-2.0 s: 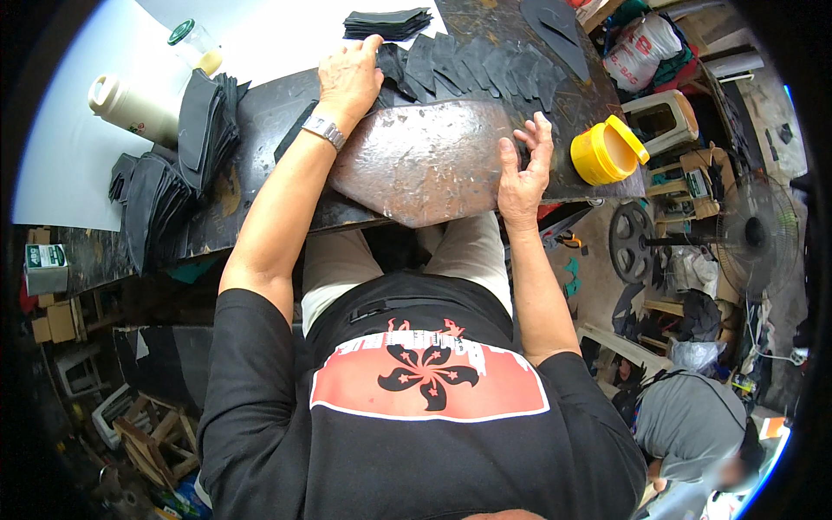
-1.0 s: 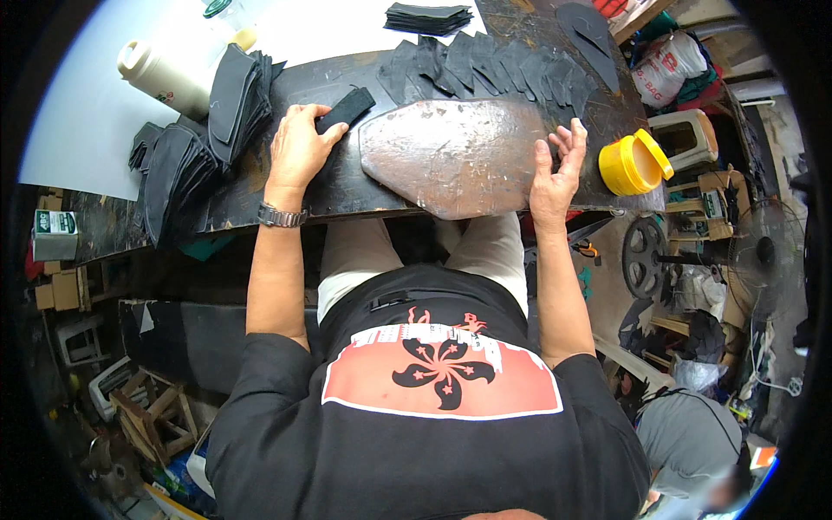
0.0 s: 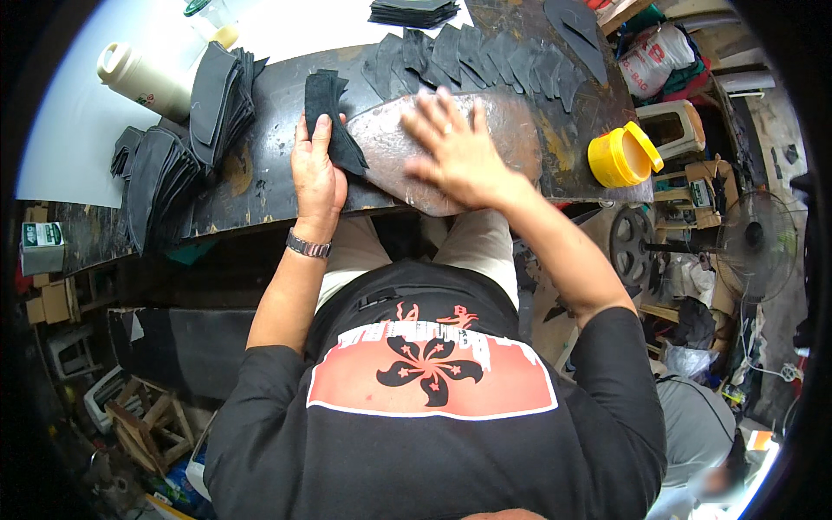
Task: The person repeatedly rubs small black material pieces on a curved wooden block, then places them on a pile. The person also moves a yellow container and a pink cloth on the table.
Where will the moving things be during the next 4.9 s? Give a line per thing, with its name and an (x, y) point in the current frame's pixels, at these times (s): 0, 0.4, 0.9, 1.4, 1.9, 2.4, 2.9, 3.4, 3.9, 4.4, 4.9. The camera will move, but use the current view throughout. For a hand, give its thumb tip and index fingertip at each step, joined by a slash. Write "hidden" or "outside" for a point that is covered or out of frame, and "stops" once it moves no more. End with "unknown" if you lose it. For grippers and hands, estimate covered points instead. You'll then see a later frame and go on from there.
stack of curved black leather pieces: (330, 122) (326, 123) (313, 122) (336, 112) (486, 147) (483, 145) (492, 147) (497, 144) (498, 143) (488, 146) (488, 147)
left hand: (321, 119)/(323, 103) (313, 123)/(318, 106) (302, 132)/(301, 111) (332, 122)/(319, 86) (452, 159)/(487, 129) (451, 167)/(465, 111) (456, 161)/(478, 146) (461, 156)/(476, 142) (474, 156)/(476, 136) stops
right hand: (407, 161)/(410, 106) (377, 193)/(370, 134) (386, 186)/(393, 124) (419, 209)/(441, 127) (502, 170)/(534, 101) (522, 156)/(533, 104) (519, 129)/(536, 86) (632, 163)/(635, 167) (610, 170)/(605, 189) (497, 144)/(519, 112) (494, 154)/(518, 116)

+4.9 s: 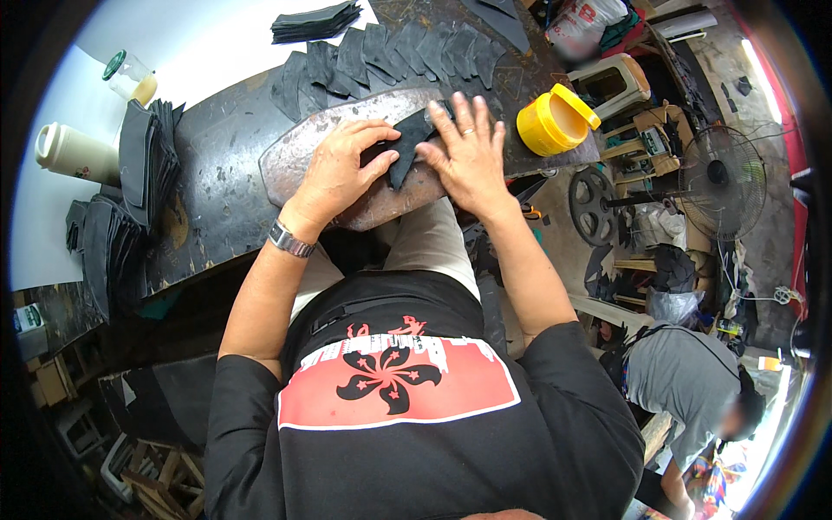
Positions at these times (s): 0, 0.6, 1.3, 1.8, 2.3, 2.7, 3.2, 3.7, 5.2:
stack of curved black leather pieces: (408, 143) (410, 145) (407, 156) (409, 147) (414, 142) (420, 141) (433, 126) (452, 163) (452, 163)
single curved black leather piece: hidden hidden hidden (411, 139) (416, 135) (421, 128) (427, 116) (443, 118) (503, 109)
left hand: (390, 156)/(392, 135) (389, 158)/(392, 135) (379, 116)/(401, 117) (390, 125)/(401, 120) (404, 130)/(401, 120) (408, 131)/(404, 114) (411, 132)/(413, 116) (424, 117)/(439, 91) (468, 111)/(491, 80)

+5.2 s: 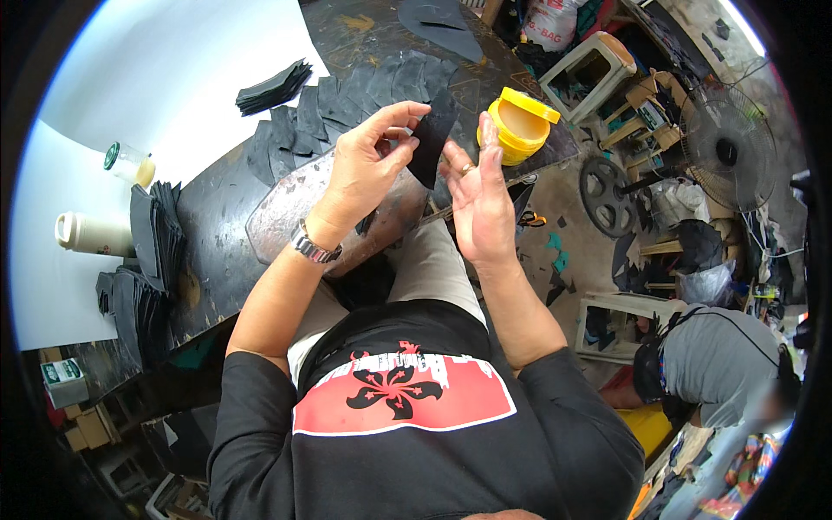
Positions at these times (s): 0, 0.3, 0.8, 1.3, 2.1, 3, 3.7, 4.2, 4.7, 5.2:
stack of curved black leather pieces: (367, 221) (367, 221) (367, 221) (367, 221) (367, 221) (367, 221) (367, 221) (367, 221) (367, 221) (320, 195)
single curved black leather piece: (432, 136) (424, 139) (457, 86) (471, 76) (471, 82) (460, 92) stops
left hand: (412, 143)/(424, 108) (406, 150)/(415, 114) (450, 71)/(447, 42) (459, 82)/(470, 59) (460, 81)/(464, 58) (455, 52)/(455, 48) (415, 90)/(422, 81) (347, 230)/(347, 211) (358, 226)/(356, 201) (357, 228)/(355, 202)
right hand: (502, 146)/(488, 113) (562, 150)/(532, 96) (441, 176)/(469, 146) (434, 181)/(460, 151) (441, 180)/(461, 151) (438, 187)/(463, 158) (472, 160)/(475, 139) (540, 117)/(548, 127) (404, 170)/(406, 147) (380, 193)/(374, 155)

